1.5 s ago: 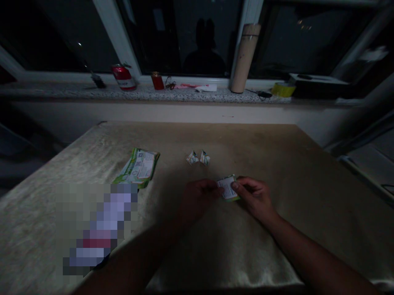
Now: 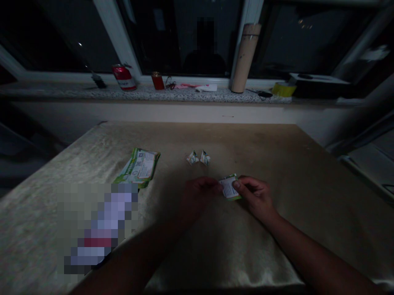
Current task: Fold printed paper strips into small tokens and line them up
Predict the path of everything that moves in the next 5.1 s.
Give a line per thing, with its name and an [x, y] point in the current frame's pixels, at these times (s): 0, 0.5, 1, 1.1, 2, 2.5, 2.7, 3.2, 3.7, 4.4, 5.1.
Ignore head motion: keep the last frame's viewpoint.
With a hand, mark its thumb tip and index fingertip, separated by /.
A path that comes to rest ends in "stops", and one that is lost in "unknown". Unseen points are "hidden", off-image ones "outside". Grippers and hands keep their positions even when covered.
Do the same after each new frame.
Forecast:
white and green printed paper piece: [230, 188] [229, 188] [229, 188] [230, 188] [232, 198] [234, 199] [234, 196] [235, 194] [237, 189] [235, 192] [233, 198]
left hand: [222, 187]/[220, 187] [221, 185]/[218, 185] [220, 184]/[217, 183] [220, 184]/[217, 184] [222, 189]/[220, 190] [225, 191]/[225, 195] [227, 195]/[226, 196] [227, 195]/[227, 196] [226, 198]/[225, 201] [229, 199]/[228, 202] [228, 196]/[222, 204]
right hand: [234, 184]/[233, 189] [234, 185]/[232, 190] [234, 185]/[232, 190] [234, 185]/[232, 190] [233, 184]/[232, 186] [233, 184]/[233, 188] [234, 184]/[235, 187] [236, 182]/[236, 185] [240, 177]/[241, 180] [236, 180]/[237, 184] [231, 185]/[232, 188]

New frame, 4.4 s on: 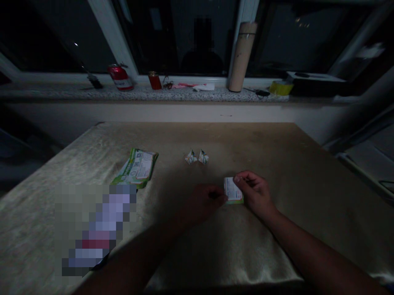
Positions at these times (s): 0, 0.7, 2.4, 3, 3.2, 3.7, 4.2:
white and green printed paper piece: [233, 191] [231, 197] [224, 184] [225, 196] [225, 197] [221, 194] [221, 185]
left hand: [228, 198]/[227, 201] [227, 194]/[220, 203] [220, 188]/[219, 191] [219, 186]/[218, 190] [219, 188]/[217, 191] [221, 186]/[219, 193] [215, 185]/[213, 185]
right hand: [234, 178]/[235, 182] [229, 184]/[230, 187] [236, 183]/[231, 179] [227, 189]/[226, 191] [227, 190]/[226, 190] [224, 194]/[225, 193] [225, 196]/[223, 198]

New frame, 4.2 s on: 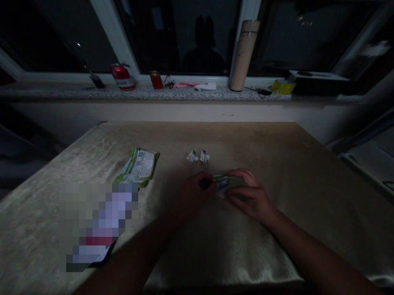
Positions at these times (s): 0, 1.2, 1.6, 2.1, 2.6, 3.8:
left hand: [217, 184]/[214, 184] [213, 185]/[212, 181] [213, 191]/[214, 182] [216, 190]/[216, 185] [208, 185]/[209, 178] [231, 217]/[227, 195]
right hand: [227, 196]/[225, 197] [222, 207]/[220, 203] [224, 203]/[219, 201] [225, 192]/[222, 196] [226, 190]/[224, 195] [228, 186]/[228, 191]

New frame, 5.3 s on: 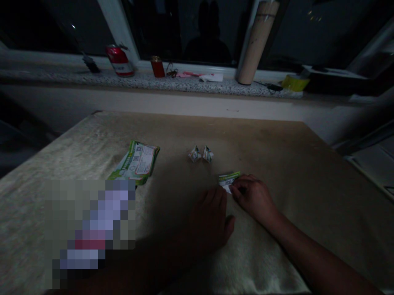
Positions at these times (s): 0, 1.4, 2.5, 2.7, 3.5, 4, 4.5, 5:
white and green printed paper piece: [228, 182] [228, 182] [229, 180] [228, 181] [231, 192] [231, 193] [233, 196] [228, 208]
left hand: [234, 218]/[228, 195] [232, 217]/[224, 194] [232, 219]/[224, 195] [231, 218]/[223, 194] [226, 202]/[221, 192] [220, 189]/[221, 188] [220, 190]/[222, 189] [218, 205]/[217, 207]
right hand: [232, 187]/[232, 192] [232, 186]/[232, 192] [229, 189]/[234, 192] [231, 190]/[232, 187] [233, 188]/[232, 185] [235, 190]/[234, 189] [239, 193]/[233, 190] [234, 210]/[225, 206]

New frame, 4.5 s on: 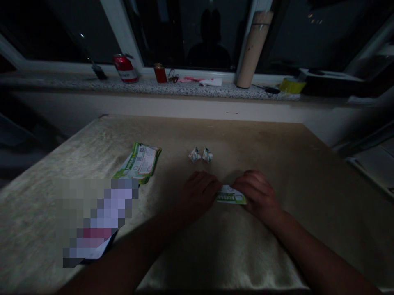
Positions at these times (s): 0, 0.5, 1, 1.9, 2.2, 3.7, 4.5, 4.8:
white and green printed paper piece: [230, 195] [227, 207] [224, 198] [225, 197] [225, 196] [225, 196] [223, 195] [221, 196]
left hand: [218, 189]/[220, 188] [217, 204]/[216, 206] [217, 208]/[214, 208] [216, 202]/[214, 203] [215, 202]/[212, 206] [216, 202]/[211, 204] [217, 203]/[211, 204] [213, 203]/[207, 205]
right hand: [236, 192]/[231, 189] [232, 209]/[224, 205] [229, 211]/[225, 208] [227, 202]/[230, 202] [226, 201]/[232, 203] [229, 202]/[235, 204] [227, 201]/[234, 200] [228, 201]/[235, 200]

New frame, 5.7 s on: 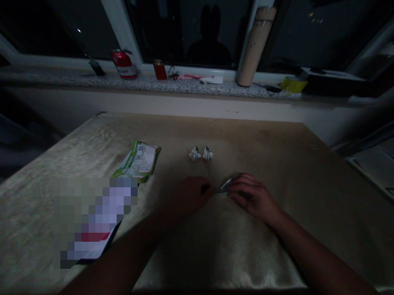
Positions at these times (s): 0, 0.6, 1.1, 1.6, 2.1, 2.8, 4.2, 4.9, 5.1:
right hand: [231, 194]/[227, 193] [224, 207]/[219, 202] [225, 201]/[222, 202] [225, 200]/[224, 201] [228, 194]/[226, 199] [228, 189]/[225, 193] [227, 188]/[226, 193] [229, 188]/[229, 193] [229, 187]/[229, 190]

